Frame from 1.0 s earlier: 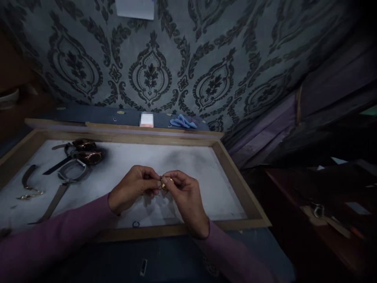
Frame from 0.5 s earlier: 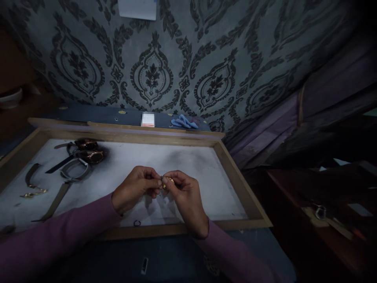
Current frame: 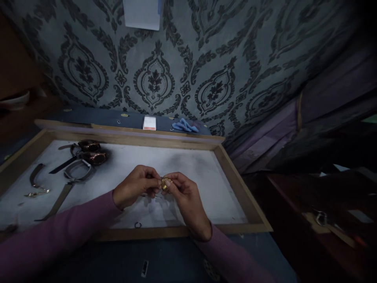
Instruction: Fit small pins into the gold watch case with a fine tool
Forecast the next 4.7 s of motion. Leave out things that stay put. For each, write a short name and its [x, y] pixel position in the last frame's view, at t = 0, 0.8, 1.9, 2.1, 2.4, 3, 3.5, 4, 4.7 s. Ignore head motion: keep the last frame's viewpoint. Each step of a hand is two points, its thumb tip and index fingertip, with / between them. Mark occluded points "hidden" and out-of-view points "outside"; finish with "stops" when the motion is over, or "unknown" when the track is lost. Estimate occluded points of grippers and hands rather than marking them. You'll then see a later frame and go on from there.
gold watch case: [164, 186] [160, 187] [162, 189] [162, 189] [163, 190] [174, 187] [179, 181] stops
thin silver metal tool: hidden hidden hidden hidden hidden [156, 198] [159, 177] [174, 183] [173, 184]
left hand: [166, 185]/[161, 184] [163, 187]/[159, 189] [165, 189]/[162, 189] [164, 189]/[162, 189] [162, 184]/[160, 186] [151, 194]/[152, 198] [163, 181]/[161, 182] [182, 186]/[174, 190] [181, 186]/[174, 192]
right hand: [163, 179]/[163, 182] [158, 183]/[162, 187] [161, 185]/[166, 189] [161, 184]/[166, 189] [163, 184]/[168, 187] [174, 178]/[178, 182] [180, 175]/[181, 181] stops

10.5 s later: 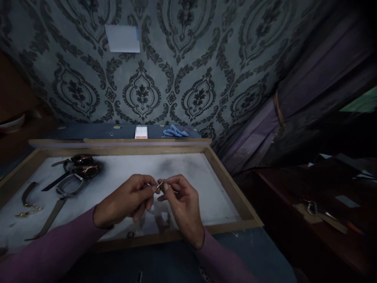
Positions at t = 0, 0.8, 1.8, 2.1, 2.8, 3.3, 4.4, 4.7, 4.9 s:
thin silver metal tool: [158, 186] [156, 188] [136, 197] hidden hidden hidden hidden hidden [134, 221]
left hand: [162, 188]/[159, 195] [157, 191]/[150, 205] [136, 196]/[132, 204] [137, 204]/[138, 210] [138, 216]/[141, 220] [154, 180]/[154, 187] [156, 184]/[157, 188] [159, 183]/[157, 187] [160, 182]/[159, 187]

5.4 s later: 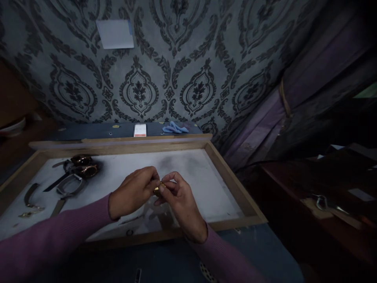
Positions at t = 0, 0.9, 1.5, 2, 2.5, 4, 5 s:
left hand: [158, 180]/[157, 186] [159, 181]/[160, 184] [155, 182]/[159, 187] [152, 181]/[155, 188] [154, 183]/[151, 191] [153, 185]/[151, 192] [156, 182]/[157, 184]
right hand: [157, 183]/[164, 184] [159, 180]/[163, 181] [158, 181]/[161, 181] [154, 181]/[159, 180] [154, 182]/[158, 183] [151, 184]/[156, 183] [155, 181]/[159, 180]

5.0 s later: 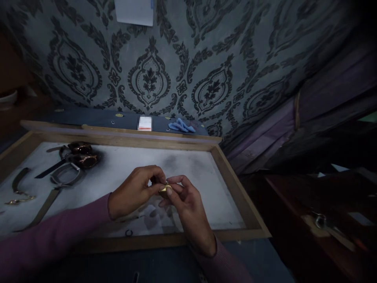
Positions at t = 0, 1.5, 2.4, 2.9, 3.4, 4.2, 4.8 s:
gold watch case: [164, 190] [163, 192] [157, 190] [158, 194] stops
left hand: [164, 185]/[165, 187] [162, 182]/[160, 189] [154, 181]/[153, 188] [157, 185]/[154, 190] stops
right hand: [165, 185]/[168, 183] [164, 183]/[161, 189] [159, 186]/[158, 184] [158, 187]/[160, 185] stops

